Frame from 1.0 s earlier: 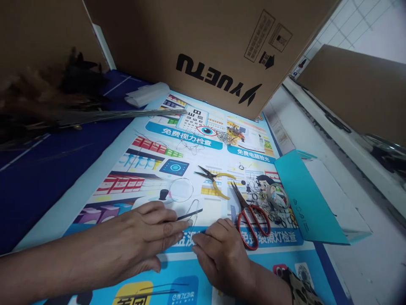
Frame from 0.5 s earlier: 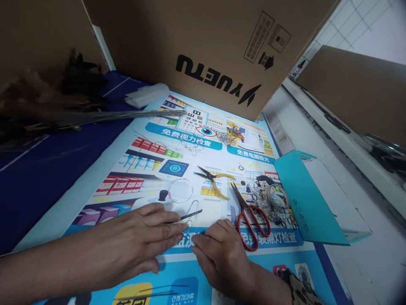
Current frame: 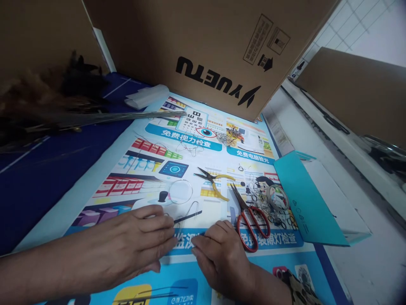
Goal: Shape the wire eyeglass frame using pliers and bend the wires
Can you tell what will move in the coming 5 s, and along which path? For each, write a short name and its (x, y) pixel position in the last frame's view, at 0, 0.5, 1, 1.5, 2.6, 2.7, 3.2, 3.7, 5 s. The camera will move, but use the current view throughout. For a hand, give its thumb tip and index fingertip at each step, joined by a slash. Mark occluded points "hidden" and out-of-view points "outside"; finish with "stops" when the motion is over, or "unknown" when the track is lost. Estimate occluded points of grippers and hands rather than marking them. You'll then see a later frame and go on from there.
left hand: (170, 263)/(184, 244) (171, 243)/(189, 220) (172, 246)/(189, 219) (175, 247)/(183, 227) unknown
right hand: (194, 249)/(191, 245) (194, 248)/(191, 245) (195, 248)/(191, 245) (195, 247)/(191, 244) (197, 245)/(191, 243) (197, 245)/(190, 242) (200, 239)/(193, 234) (190, 251)/(190, 221) (166, 304)/(176, 296)

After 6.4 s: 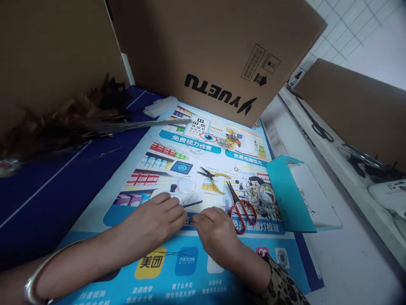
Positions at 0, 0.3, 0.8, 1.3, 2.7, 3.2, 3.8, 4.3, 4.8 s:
thin dark wire: (190, 213) (193, 209) (191, 209) (190, 208) (190, 202) stops
thin dark wire: hidden hidden hidden hidden hidden hidden hidden (180, 248) (186, 234)
left hand: (180, 220)/(183, 221) (184, 216)/(188, 215) (178, 214)/(182, 218) (178, 205)/(186, 209) (193, 205)/(188, 214) (194, 205)/(189, 213) (186, 210)/(187, 215) (167, 242)/(173, 250) (158, 251)/(172, 254)
right hand: (198, 221)/(193, 222) (203, 216)/(200, 221) (200, 215)/(197, 220) (196, 213)/(191, 213) (192, 209)/(194, 210) (192, 209)/(195, 209) (193, 210)/(196, 211) (199, 208)/(197, 206) (190, 224)/(187, 227)

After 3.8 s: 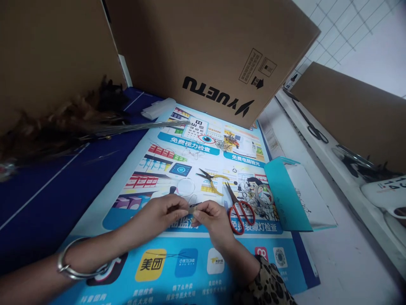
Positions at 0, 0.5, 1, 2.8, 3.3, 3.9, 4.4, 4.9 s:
thin dark wire: hidden (180, 250) (186, 236) (182, 230) (183, 236) (189, 223) (190, 215) (189, 205)
left hand: (186, 212)/(187, 217) (167, 244)/(174, 252) (158, 253)/(172, 256) unknown
right hand: (193, 212)/(195, 213) (199, 210)/(196, 208) (190, 226)/(187, 229) (192, 234)/(188, 237) (194, 247)/(189, 252) (200, 222)/(194, 226) (199, 219)/(193, 222) (192, 211)/(193, 211)

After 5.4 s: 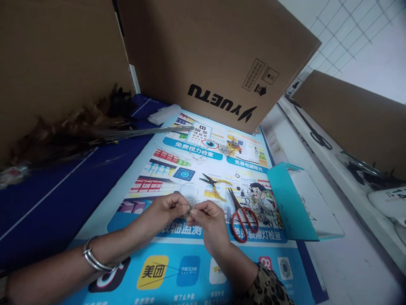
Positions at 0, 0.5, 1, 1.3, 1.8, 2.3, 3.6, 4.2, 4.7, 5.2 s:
thin dark wire: hidden hidden hidden hidden (181, 256) (187, 222) (184, 223) (187, 220) (189, 217) (191, 212)
left hand: (192, 206)/(187, 212) (193, 206)/(186, 215) (193, 207)/(187, 216) (179, 215)/(180, 219) (164, 256)/(169, 268) (164, 237)/(169, 246) (165, 229)/(171, 237) (169, 225)/(175, 231) (182, 217)/(182, 224) (191, 218)/(187, 224)
right hand: (192, 209)/(195, 210) (193, 209)/(195, 211) (194, 209)/(195, 211) (194, 211)/(196, 213) (200, 212)/(197, 215) (194, 219)/(190, 222) (189, 231)/(187, 228) (194, 226)/(188, 226) (193, 220)/(191, 219) (193, 218)/(194, 217)

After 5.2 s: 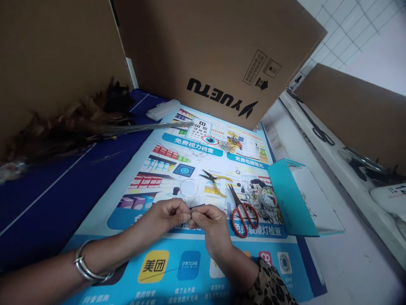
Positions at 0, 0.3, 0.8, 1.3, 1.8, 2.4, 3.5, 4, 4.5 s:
thin dark wire: (173, 266) (173, 266) (173, 266) (173, 266) (173, 266) (173, 266) hidden (181, 215) (183, 218)
left hand: (191, 214)/(187, 220) (192, 213)/(187, 221) (192, 214)/(186, 223) (192, 215)/(186, 221) (193, 218)/(187, 223) (175, 219)/(172, 227) unknown
right hand: (193, 214)/(194, 213) (194, 212)/(194, 212) (194, 212)/(194, 212) (192, 212)/(193, 214) (192, 215)/(193, 216) (196, 213)/(192, 214) (195, 216)/(189, 217) (189, 223)/(182, 217) (191, 223)/(184, 222)

